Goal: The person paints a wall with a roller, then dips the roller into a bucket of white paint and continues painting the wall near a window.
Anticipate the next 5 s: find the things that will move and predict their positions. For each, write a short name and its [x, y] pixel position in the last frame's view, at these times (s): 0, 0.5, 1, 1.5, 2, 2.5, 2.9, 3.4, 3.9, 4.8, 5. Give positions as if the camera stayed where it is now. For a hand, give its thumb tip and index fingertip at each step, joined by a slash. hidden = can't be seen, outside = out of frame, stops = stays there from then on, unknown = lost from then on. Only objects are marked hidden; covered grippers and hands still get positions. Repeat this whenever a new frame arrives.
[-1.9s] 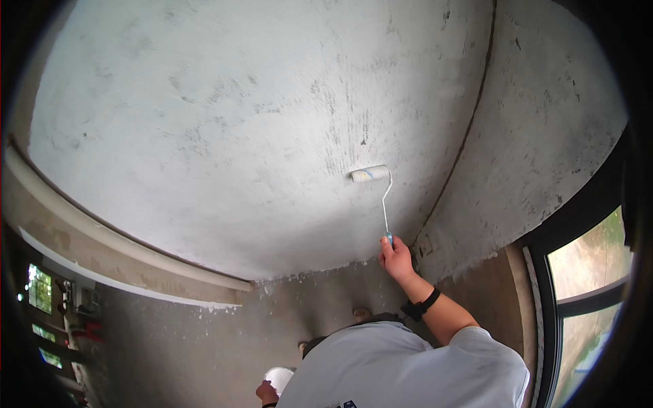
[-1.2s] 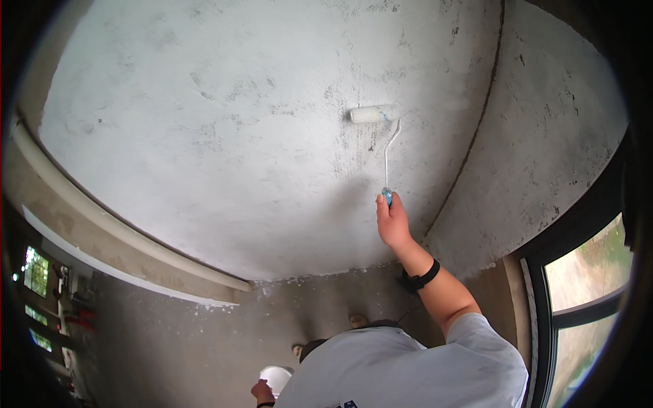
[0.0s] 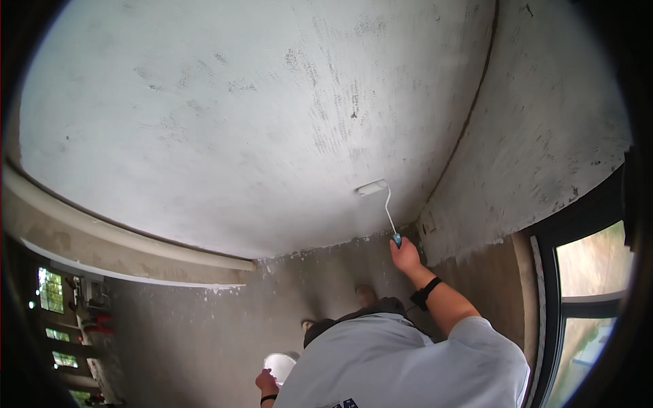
small paint roller with blue handle: [387, 205] [385, 208] [371, 171] [362, 131] [349, 209] [328, 202] [289, 147] [304, 179] [322, 213] [240, 185] [249, 188]
small white paint bucket: [280, 368] [275, 366] [267, 352] [260, 352] [262, 354] [260, 356] [266, 361] [261, 358] [260, 353] [267, 363] [269, 367]
left hand: [272, 369]/[273, 370] [263, 367]/[266, 365] [258, 351]/[261, 351] [252, 347]/[255, 349] [253, 352]/[255, 354] [253, 353]/[256, 355] [257, 355]/[260, 357] [253, 354]/[256, 355] [255, 351]/[255, 354] [261, 360]/[263, 364] [264, 364]/[265, 363]
right hand: [394, 241]/[401, 244] [390, 245]/[397, 248] [371, 223]/[379, 226] [349, 195]/[358, 203] [351, 250]/[363, 255] [331, 249]/[344, 252] [291, 205]/[305, 209] [305, 230]/[319, 232] [335, 259]/[346, 259] [254, 235]/[258, 235] [259, 236]/[263, 237]

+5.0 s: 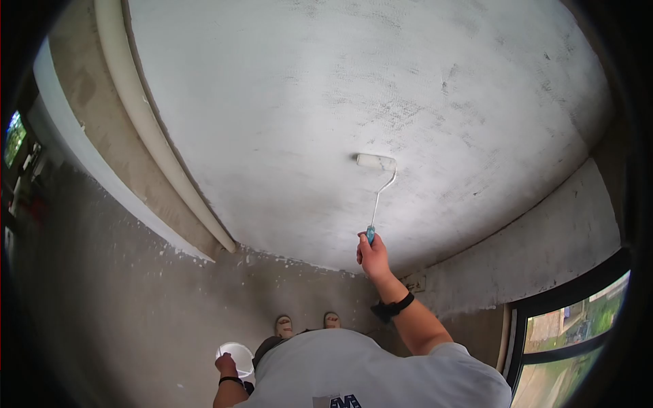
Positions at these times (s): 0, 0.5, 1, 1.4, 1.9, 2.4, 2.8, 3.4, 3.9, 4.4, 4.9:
small paint roller with blue handle: [379, 193] [376, 235] [411, 234] [427, 208] [398, 250] [424, 239] [449, 219] [404, 259] [337, 271] [315, 281] [314, 286]
small white paint bucket: [236, 360] [234, 357] [238, 340] [242, 323] [236, 337] [234, 342] [240, 335] [246, 323] [265, 296] [298, 292] [305, 296]
left hand: [232, 355]/[231, 354] [232, 354]/[228, 351] [235, 332]/[232, 332] [238, 325]/[234, 325] [234, 333]/[229, 332] [236, 340]/[230, 334] [237, 331]/[234, 333] [236, 315]/[239, 318] [258, 294]/[255, 293] [278, 280]/[279, 283] [287, 284]/[289, 287]
right hand: [364, 236]/[362, 238] [370, 270]/[372, 279] [397, 270]/[396, 280] [408, 246]/[407, 256] [389, 279]/[391, 288] [409, 270]/[408, 279] [427, 247]/[424, 258] [395, 284]/[395, 293] [360, 302]/[368, 308] [350, 302]/[356, 303] [344, 304]/[349, 304]

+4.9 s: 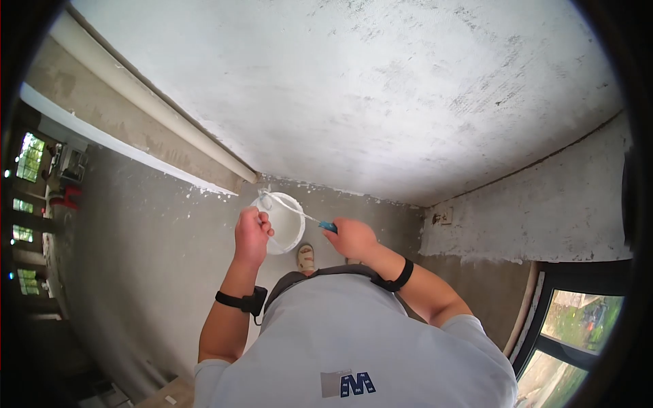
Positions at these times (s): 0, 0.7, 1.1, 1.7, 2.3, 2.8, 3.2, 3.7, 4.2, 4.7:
small paint roller with blue handle: [296, 211] [292, 213] [306, 206] [301, 202] [340, 198] [365, 202] [389, 202] [414, 224] [539, 168] hidden
small white paint bucket: [278, 222] [273, 224] [274, 216] [288, 209] [309, 200] [336, 208] [364, 209] [382, 217] [358, 217] [290, 220]
left hand: [256, 209]/[261, 213] [253, 213]/[256, 216] [245, 209]/[248, 216] [263, 196]/[264, 201] [290, 187]/[292, 190] [312, 181]/[312, 186] [352, 178]/[349, 185] [370, 179]/[366, 186] [351, 179]/[347, 182] [282, 204]/[280, 208]
right hand: [329, 233]/[339, 233] [331, 234]/[340, 233] [344, 228]/[354, 228] [341, 226]/[350, 226] [374, 233]/[384, 235] [398, 234]/[407, 236] [415, 242]/[421, 245] [431, 263]/[436, 266] [524, 235]/[507, 248] unknown

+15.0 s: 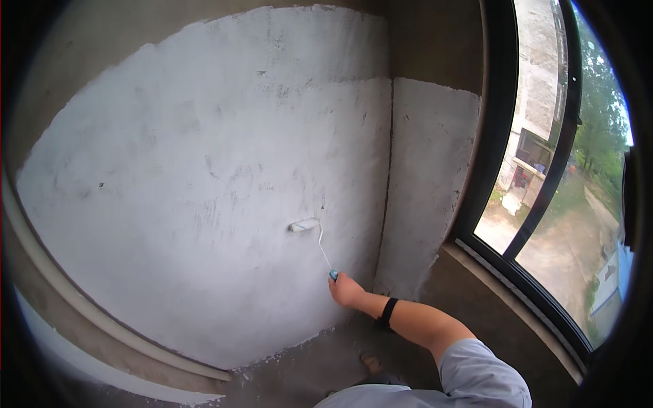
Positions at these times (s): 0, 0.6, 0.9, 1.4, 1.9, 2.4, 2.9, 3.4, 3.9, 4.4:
small paint roller with blue handle: hidden [340, 283] [350, 302] [334, 303] [334, 307] [323, 316] [329, 307] [328, 318] [334, 301] [337, 302]
small white paint bucket: hidden [287, 389] [297, 341] [321, 315] [317, 311] [321, 310] [318, 307] [328, 306] stops

